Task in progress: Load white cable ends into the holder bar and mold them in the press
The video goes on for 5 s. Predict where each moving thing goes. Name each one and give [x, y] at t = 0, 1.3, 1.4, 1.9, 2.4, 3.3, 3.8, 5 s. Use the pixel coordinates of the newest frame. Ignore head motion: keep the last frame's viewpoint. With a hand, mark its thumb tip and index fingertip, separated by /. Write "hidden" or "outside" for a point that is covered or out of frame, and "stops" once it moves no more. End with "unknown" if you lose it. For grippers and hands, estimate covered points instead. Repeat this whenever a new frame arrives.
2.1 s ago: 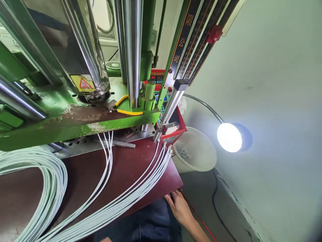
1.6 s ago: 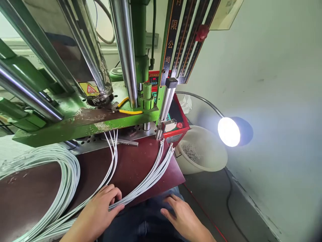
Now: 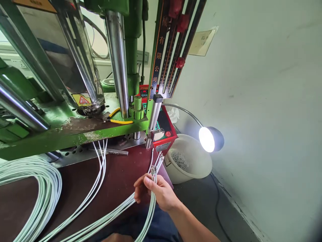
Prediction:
metal holder bar: [115, 152] [115, 152] [112, 153] [127, 158] [141, 174] [144, 173] [142, 174] [142, 171]
bunch of white cables with bare metal plugs: [151, 208] [142, 219] [138, 222] [131, 228] [141, 222] [145, 221] stops
left hand: [138, 208]/[142, 217] [144, 192]/[149, 198] [141, 195]/[145, 196] [138, 196]/[140, 202] [152, 191]/[147, 206] [147, 189]/[150, 202] [148, 188]/[147, 204] [146, 184]/[148, 198]
right hand: [146, 182]/[134, 189] [118, 167]/[116, 167] [114, 158]/[114, 156] [131, 163]/[131, 162] [144, 177]/[138, 173] [149, 177]/[142, 170] [149, 178]/[141, 172] [147, 176]/[140, 170]

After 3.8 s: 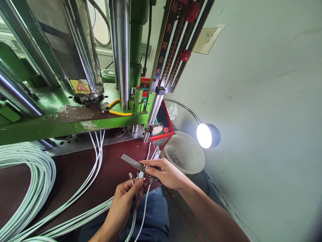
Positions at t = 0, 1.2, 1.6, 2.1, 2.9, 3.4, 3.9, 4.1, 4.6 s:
left hand: [144, 179]/[143, 195] [142, 176]/[143, 189] [137, 174]/[141, 176] [138, 175]/[135, 186] [139, 177]/[139, 188] [133, 171]/[133, 183] [136, 173]/[132, 190] [137, 173]/[130, 194] [139, 172]/[132, 188]
right hand: [145, 171]/[137, 164] [144, 168]/[136, 163] [147, 167]/[139, 163] [144, 169]/[136, 164] [145, 170]/[137, 166] [150, 166]/[141, 161] [148, 166]/[140, 161] [147, 168]/[138, 163] [146, 168]/[138, 162]

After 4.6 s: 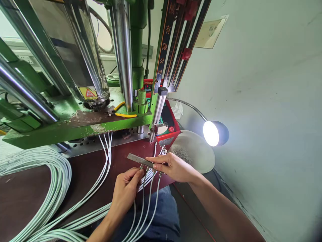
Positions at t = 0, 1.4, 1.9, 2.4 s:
metal holder bar: [144, 163] [142, 155] [137, 157] [130, 158]
bunch of white cables with bare metal plugs: [146, 203] [146, 192] [141, 189] [139, 183]
left hand: [146, 171]/[140, 187] [146, 212]/[150, 223] unknown
right hand: [153, 167]/[144, 161] [146, 156]/[139, 153] [140, 158]/[134, 156] [136, 158]/[133, 158]

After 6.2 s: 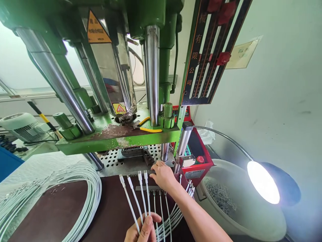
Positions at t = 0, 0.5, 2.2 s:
bunch of white cables with bare metal plugs: [161, 216] [161, 216] [157, 234]
right hand: [151, 175]/[152, 173] [150, 175]/[152, 171] [158, 193]/[154, 188]

